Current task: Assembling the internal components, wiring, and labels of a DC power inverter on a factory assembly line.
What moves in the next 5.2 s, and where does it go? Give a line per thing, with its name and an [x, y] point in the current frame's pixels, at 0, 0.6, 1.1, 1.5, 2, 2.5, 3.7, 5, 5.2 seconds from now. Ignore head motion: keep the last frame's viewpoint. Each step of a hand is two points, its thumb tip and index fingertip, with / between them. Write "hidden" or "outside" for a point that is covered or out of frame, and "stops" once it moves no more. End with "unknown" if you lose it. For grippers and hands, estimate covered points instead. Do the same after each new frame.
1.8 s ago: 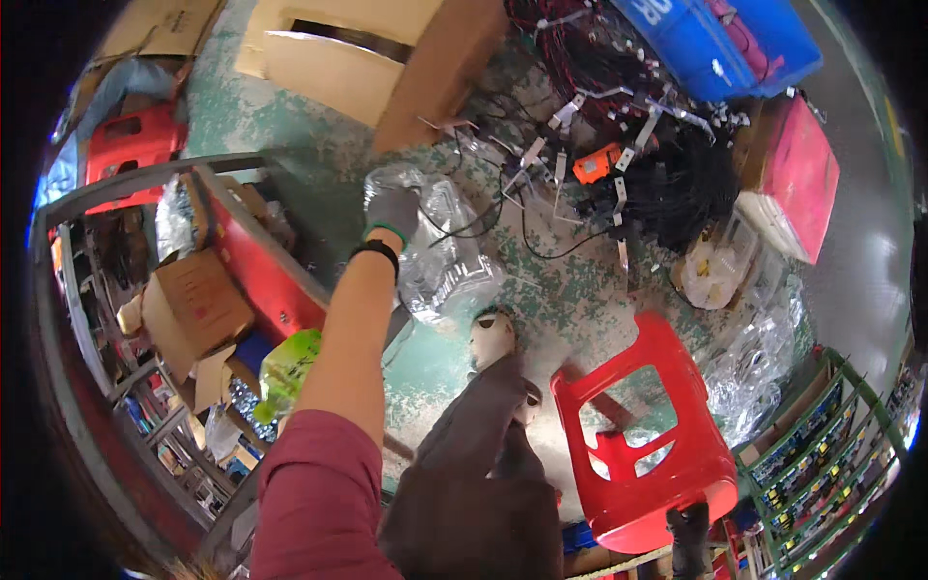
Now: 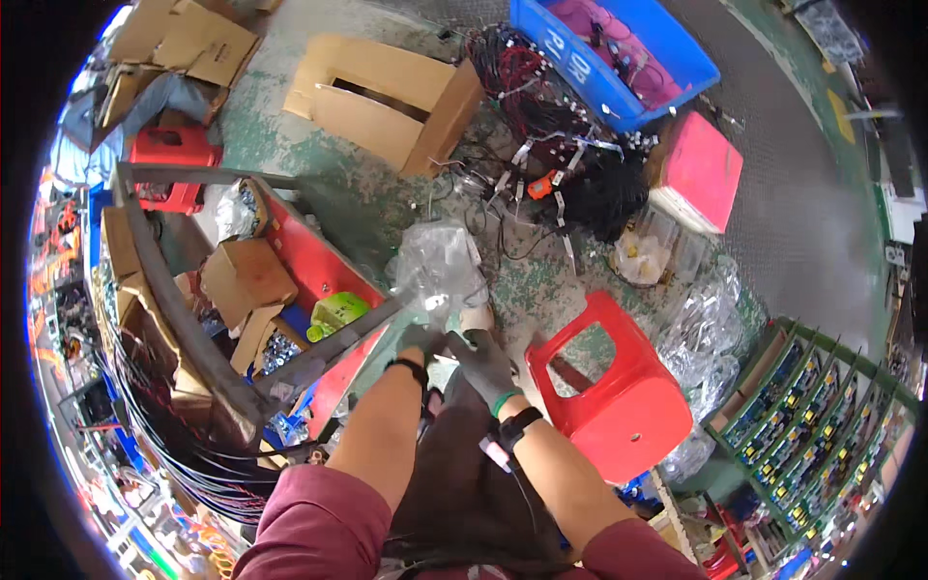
bundle of bent silver metal strips: [439, 302] [461, 339] [467, 427] [452, 547] outside outside outside outside outside
left hand: [446, 330]/[430, 340] [459, 362]/[448, 365] [414, 426]/[429, 405] outside/[471, 559] outside outside outside outside outside
right hand: [456, 338]/[471, 335] [460, 391]/[456, 371] [511, 495]/[497, 467] outside/[487, 565] outside outside outside outside outside

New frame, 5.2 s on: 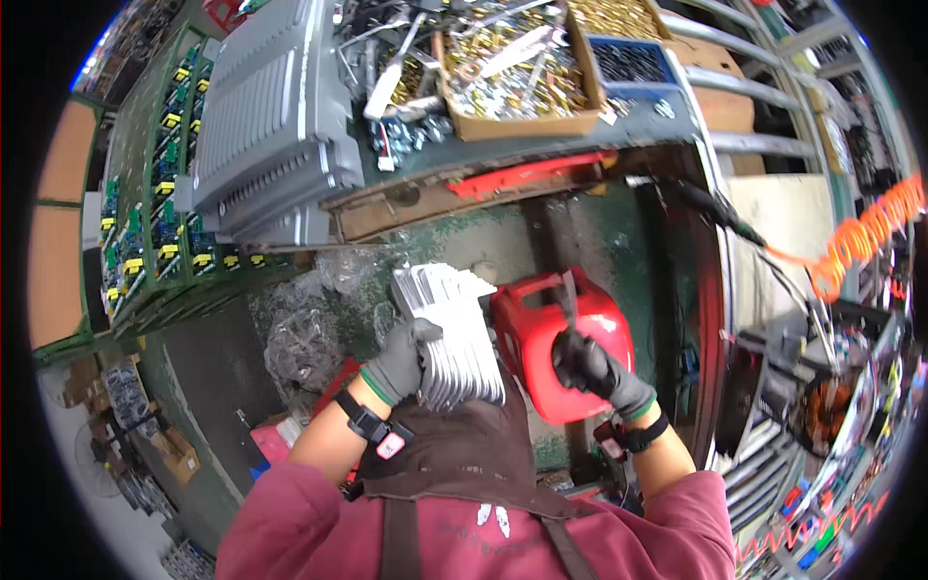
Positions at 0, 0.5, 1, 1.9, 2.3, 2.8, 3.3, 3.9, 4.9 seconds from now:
bundle of bent silver metal strips: [451, 333] [519, 429] [556, 447] [448, 375] [448, 341] [618, 418] [630, 564] outside outside
black-handled scissors: [570, 326] [548, 516] [577, 528] [565, 257] hidden hidden hidden hidden hidden
left hand: [432, 333]/[467, 312] [514, 460]/[544, 438] [544, 484]/[569, 472] [432, 392]/[473, 363] [432, 351]/[476, 323] [629, 411]/[643, 413] outside/[630, 568] outside outside
right hand: [582, 340]/[561, 354] [575, 517]/[530, 529] [594, 540]/[544, 545] [563, 271]/[578, 271] [545, 209]/[552, 198] [634, 466]/[657, 454] outside/[637, 574] outside outside

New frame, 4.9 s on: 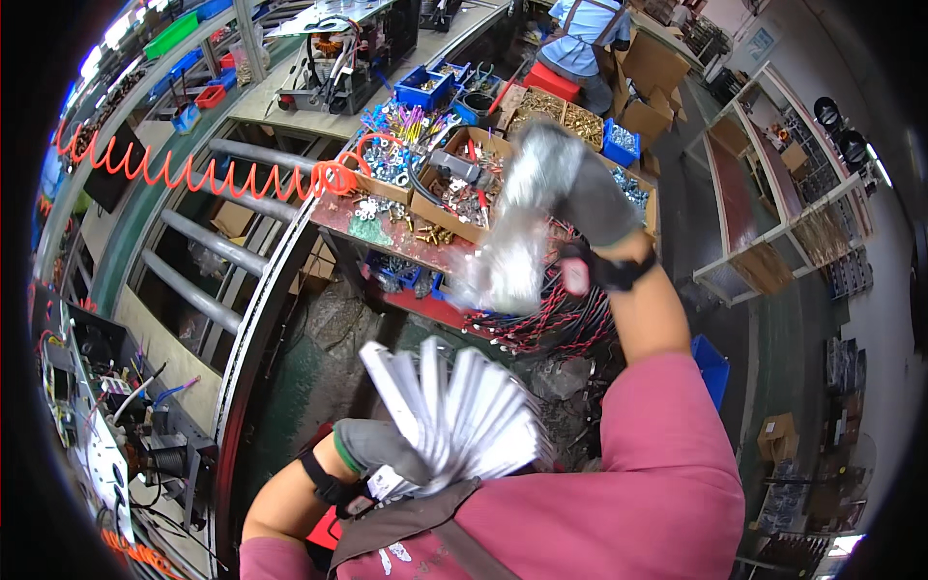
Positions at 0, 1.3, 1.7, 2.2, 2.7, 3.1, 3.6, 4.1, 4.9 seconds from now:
bundle of bent silver metal strips: [452, 418] [553, 140] [482, 136] [488, 143] [480, 154] [485, 152] [467, 170] [467, 170] hidden
single bent silver metal strip: hidden hidden hidden hidden hidden hidden hidden [243, 400] [194, 495]
left hand: [421, 486]/[465, 448] [572, 176]/[556, 178] [473, 142]/[504, 141] [505, 161]/[505, 162] [496, 196]/[485, 193] [495, 177]/[491, 179] [344, 322]/[357, 320] [273, 470]/[264, 462] [195, 516]/[193, 498]
right hand: [528, 170]/[517, 166] [574, 160]/[554, 161] [487, 145]/[496, 141] [489, 135]/[494, 136] [475, 164]/[486, 159] [485, 155]/[493, 151] [483, 160]/[487, 139] [209, 366]/[226, 387] [184, 451]/[166, 434]

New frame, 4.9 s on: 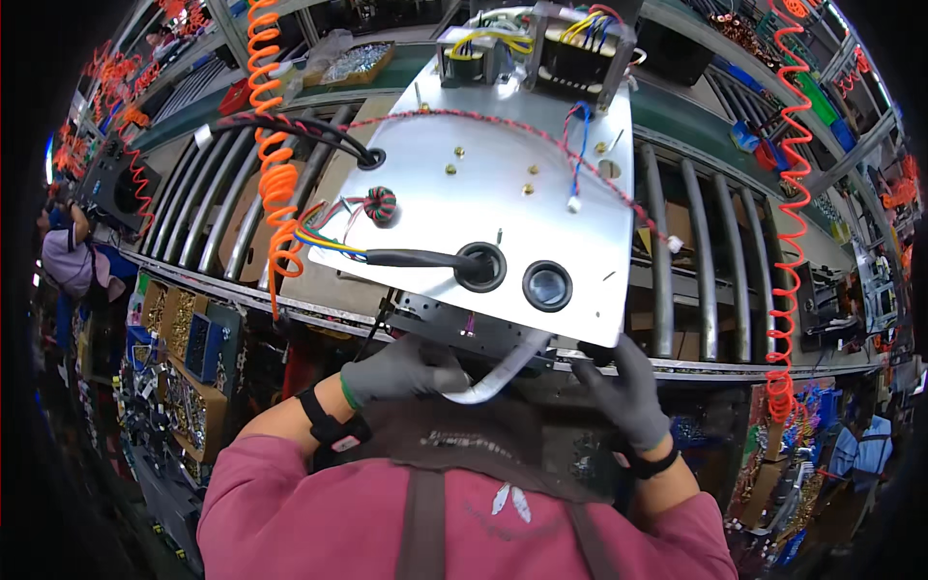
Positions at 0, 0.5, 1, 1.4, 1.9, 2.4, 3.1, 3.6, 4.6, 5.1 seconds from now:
single bent silver metal strip: [500, 374] [504, 405] [552, 325] [542, 297] [498, 315] [446, 306] hidden hidden hidden hidden
inverter chassis with silver top plate: [493, 203] [493, 203] [496, 200] [513, 183] [492, 201] [485, 206] [472, 216] stops
left hand: [468, 383]/[478, 356] [459, 434]/[465, 425] [439, 351]/[441, 293] [485, 317]/[487, 263] [484, 337]/[476, 312] [441, 322]/[429, 278] [292, 366]/[278, 326] [186, 411]/[184, 405] [206, 396]/[205, 399] [203, 398]/[201, 387]
right hand: [576, 364]/[587, 325] [522, 411]/[507, 391] [581, 359]/[582, 343] [565, 325]/[566, 313] [526, 329]/[521, 312] [502, 326]/[500, 313] [537, 316]/[539, 310] [526, 323]/[533, 316] [535, 322]/[540, 311] [531, 323]/[533, 314]

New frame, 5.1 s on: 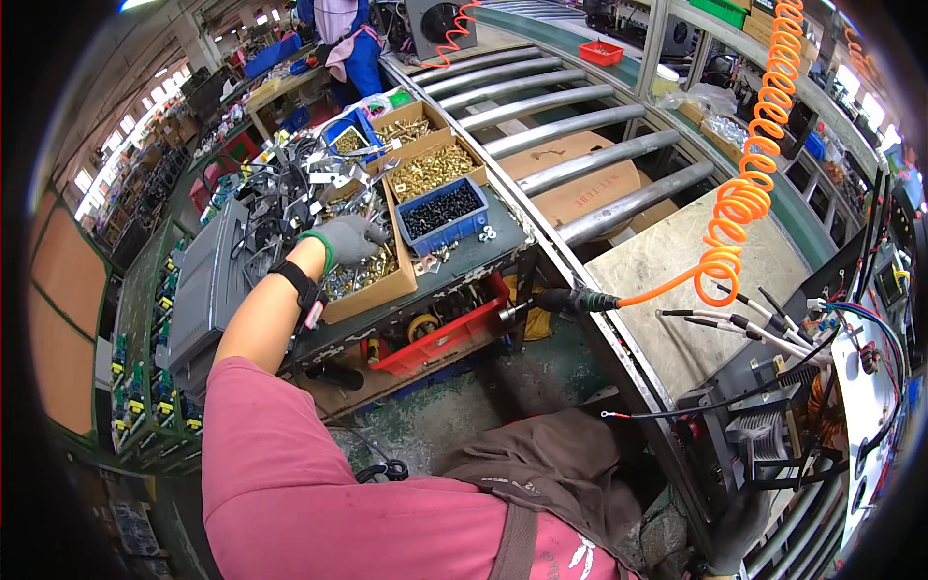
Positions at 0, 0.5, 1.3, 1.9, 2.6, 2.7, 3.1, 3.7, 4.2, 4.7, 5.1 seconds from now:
left hand: [379, 254]/[383, 241] [356, 248]/[351, 247] [737, 415]/[745, 402] [750, 416]/[752, 407] [729, 449]/[752, 411] [735, 458]/[753, 421] [734, 456]/[763, 410] [384, 262]/[377, 259] [378, 273]/[372, 267] [380, 275]/[374, 260] [359, 240]/[359, 240]
right hand: [747, 493]/[750, 486] [730, 494]/[739, 490] [736, 484]/[744, 477] [732, 487]/[742, 477] [752, 500]/[767, 491] [745, 506]/[759, 495] [766, 443]/[773, 433] stops

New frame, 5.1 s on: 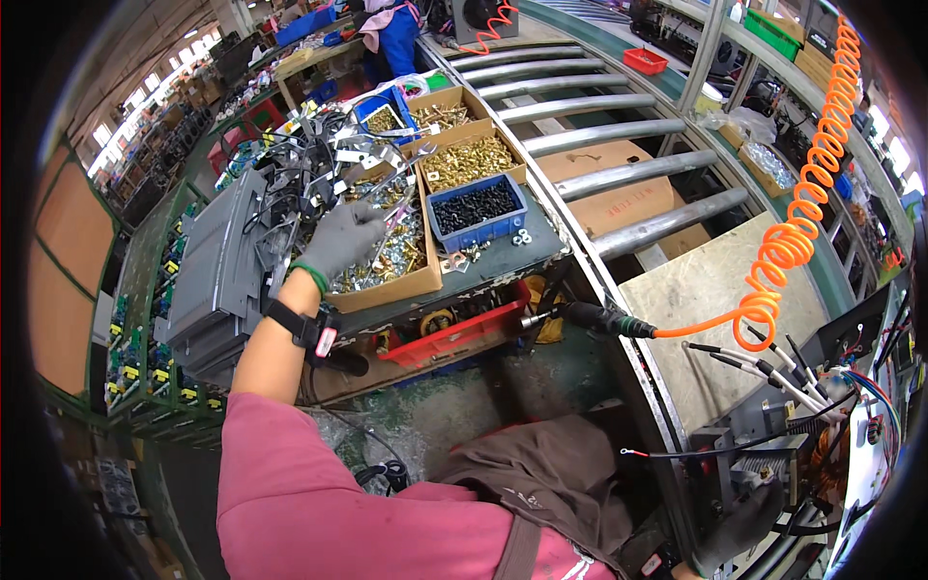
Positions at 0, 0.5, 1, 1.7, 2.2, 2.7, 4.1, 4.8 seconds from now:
left hand: [384, 228]/[383, 227] [380, 189]/[380, 188] [384, 193]/[390, 190] [363, 181]/[360, 181] [368, 177]/[360, 173] [733, 446]/[731, 443] [742, 463]/[748, 450] [736, 456]/[739, 452]
right hand: [768, 490]/[777, 480] [770, 490]/[776, 481] [769, 492]/[776, 484] [752, 489]/[760, 482] [754, 483]/[764, 474] [757, 482]/[766, 472] [751, 483]/[754, 480] [755, 490]/[763, 480]

